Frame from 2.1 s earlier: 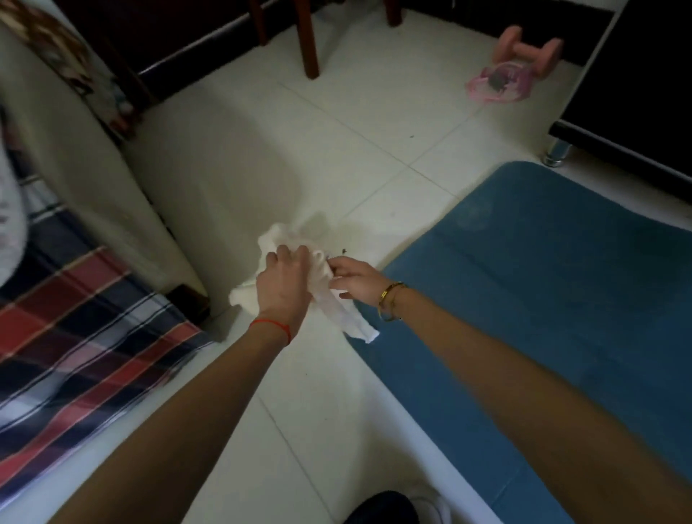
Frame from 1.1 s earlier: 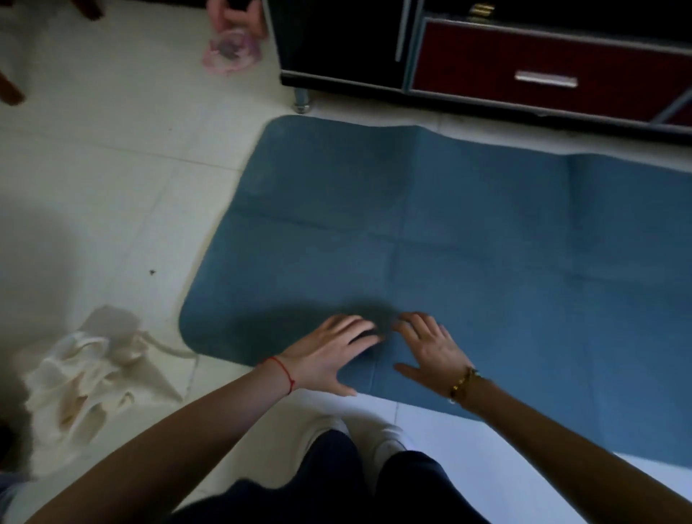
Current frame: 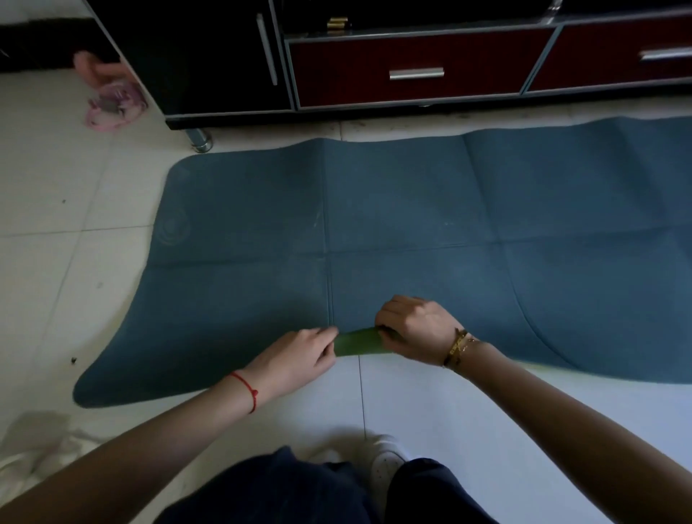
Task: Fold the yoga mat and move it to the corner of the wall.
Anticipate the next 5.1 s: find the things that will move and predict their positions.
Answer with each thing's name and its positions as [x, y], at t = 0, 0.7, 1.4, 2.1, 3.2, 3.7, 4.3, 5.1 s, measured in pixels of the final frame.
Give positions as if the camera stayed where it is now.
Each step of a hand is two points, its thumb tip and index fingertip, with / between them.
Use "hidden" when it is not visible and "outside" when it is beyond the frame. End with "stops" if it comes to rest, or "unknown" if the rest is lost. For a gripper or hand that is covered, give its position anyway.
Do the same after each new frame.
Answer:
green and blue yoga mat: [422, 254] [373, 204] [380, 184] [406, 188] [427, 252] [398, 253] [366, 253] [293, 256]
left hand: [332, 345]/[331, 350] [321, 159]/[316, 164] [333, 205]/[334, 177] [326, 247]/[355, 215] [302, 322]/[344, 285] [297, 318]/[303, 300] [241, 308]/[239, 316] [141, 310]/[108, 297]
right hand: [383, 326]/[385, 329] [382, 157]/[377, 153] [370, 172]/[369, 147] [452, 239]/[440, 227] [454, 345]/[435, 312] [381, 317]/[372, 293] [312, 292]/[302, 263] [222, 293]/[214, 263]

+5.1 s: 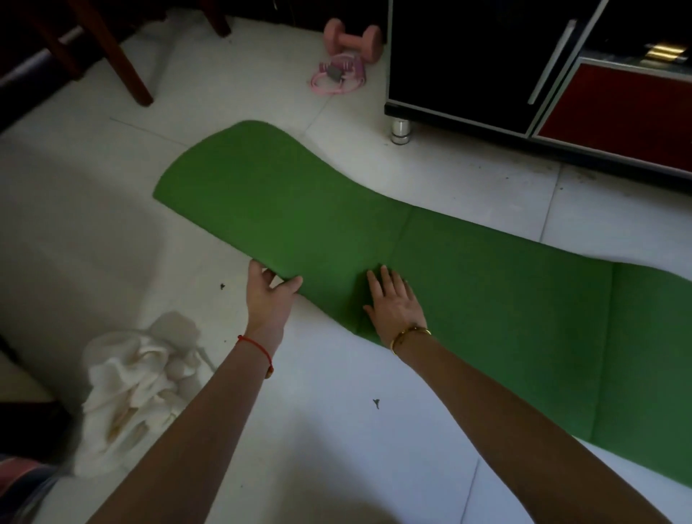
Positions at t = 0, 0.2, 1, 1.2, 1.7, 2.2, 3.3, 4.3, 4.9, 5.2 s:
green and blue yoga mat: [454, 297] [438, 290] [594, 345] [607, 364] [613, 362] [597, 350] [489, 285] outside [670, 385] [667, 379]
left hand: [299, 282]/[280, 257] [320, 282]/[301, 242] [413, 350]/[441, 296] [409, 368]/[446, 318] [416, 318]/[392, 277] [411, 297]/[382, 298] [383, 185]/[328, 162] outside [481, 320]/[448, 325] [510, 332]/[463, 324]
right hand: [367, 299]/[373, 265] [365, 299]/[374, 262] [664, 303]/[585, 306] [643, 320]/[589, 330] [585, 350]/[620, 341] [574, 350]/[580, 328] [430, 310]/[435, 270] outside outside outside

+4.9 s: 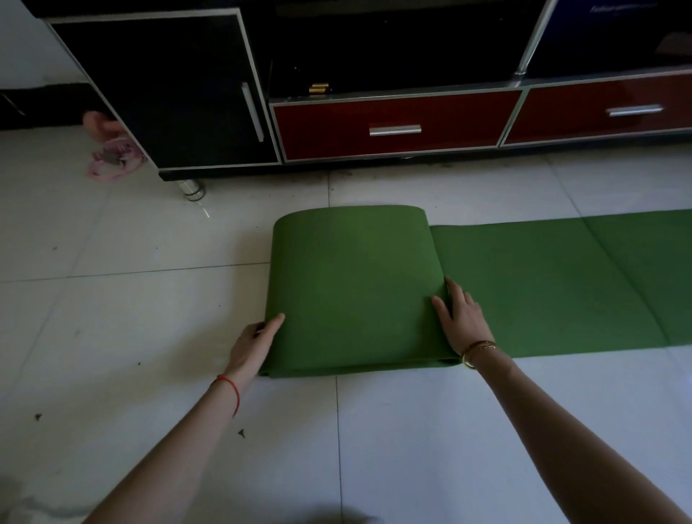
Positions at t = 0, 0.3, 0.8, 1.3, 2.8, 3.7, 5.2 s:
green and blue yoga mat: [416, 292] [408, 289] [324, 274] [256, 278] [393, 296] [387, 288] [320, 267]
left hand: [285, 312]/[277, 328] [291, 310]/[282, 322] [203, 256]/[188, 267] [153, 214]/[142, 220] [271, 313]/[269, 329] [278, 308]/[273, 317] [253, 218]/[225, 226]
right hand: [434, 299]/[449, 280] [440, 297]/[448, 272] [355, 294]/[365, 274] [267, 316]/[261, 308] [422, 297]/[437, 281] [429, 301]/[442, 281] [338, 305]/[338, 296]

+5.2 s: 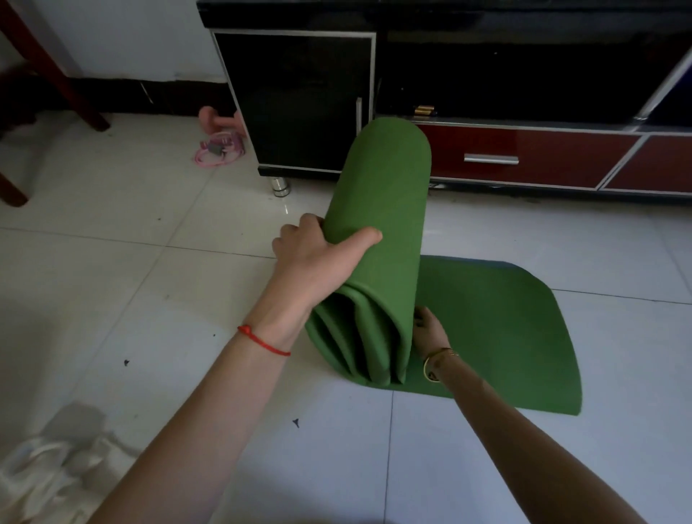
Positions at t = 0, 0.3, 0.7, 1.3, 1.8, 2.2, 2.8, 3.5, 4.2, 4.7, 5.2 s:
green and blue yoga mat: [405, 281] [444, 275] [499, 285] [496, 312] [431, 302] [413, 307] [406, 268] [399, 290] [401, 288] [376, 300] [351, 329]
left hand: [380, 226]/[338, 228] [484, 243]/[419, 223] [577, 321]/[550, 265] [424, 298]/[396, 313] [358, 294]/[358, 318] [339, 299]/[331, 313] [337, 294]/[309, 269] [324, 314]/[304, 269] [326, 300]/[309, 264] [300, 284]/[300, 290] [278, 311]/[273, 323]
right hand: [406, 321]/[406, 312] [472, 265]/[452, 273] [582, 263]/[553, 278] [605, 334]/[571, 344] [523, 320]/[506, 330] [489, 292]/[468, 318] [490, 288]/[478, 281] [492, 329]/[466, 298] [506, 295]/[473, 284] [472, 256]/[443, 273] [424, 280]/[406, 303]

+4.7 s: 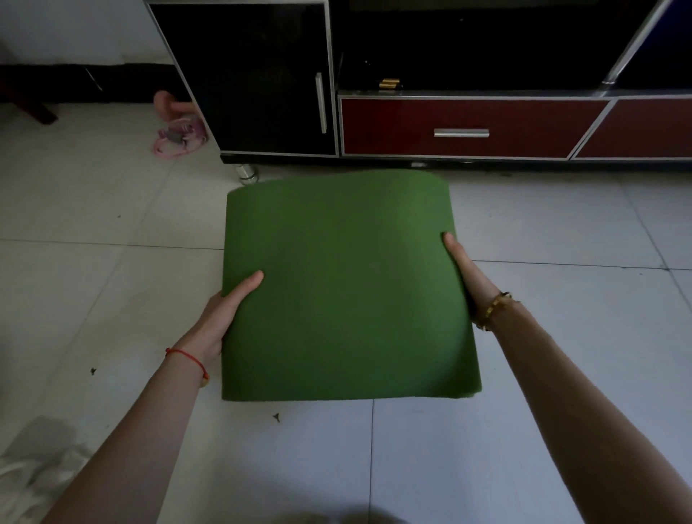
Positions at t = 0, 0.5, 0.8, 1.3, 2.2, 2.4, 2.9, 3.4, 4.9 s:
green and blue yoga mat: [348, 286] [331, 319] [328, 308] [282, 143] hidden hidden hidden hidden outside
left hand: [265, 276]/[270, 282] [248, 305]/[247, 317] [239, 287]/[235, 297] outside unknown
right hand: [445, 235]/[416, 254] [398, 262]/[383, 287] [402, 255]/[383, 276] outside/[454, 1] unknown

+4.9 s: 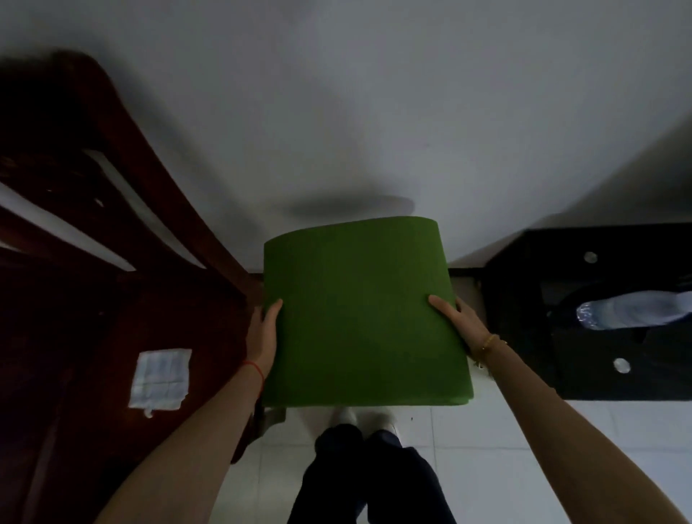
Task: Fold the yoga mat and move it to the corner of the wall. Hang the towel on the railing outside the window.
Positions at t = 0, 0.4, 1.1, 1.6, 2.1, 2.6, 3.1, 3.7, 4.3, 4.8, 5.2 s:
green and blue yoga mat: [362, 316] [360, 320] [347, 318] stops
left hand: [279, 299]/[277, 302] [311, 307]/[306, 309] [311, 308]/[302, 307] [314, 315]/[304, 306] [287, 312]/[278, 285] [243, 402]/[233, 337] outside unknown
right hand: [426, 299]/[428, 292] [397, 310]/[402, 304] [377, 312]/[383, 310] [384, 317]/[397, 308] [411, 314]/[426, 280] [486, 391]/[513, 308] [639, 510]/[624, 379] unknown

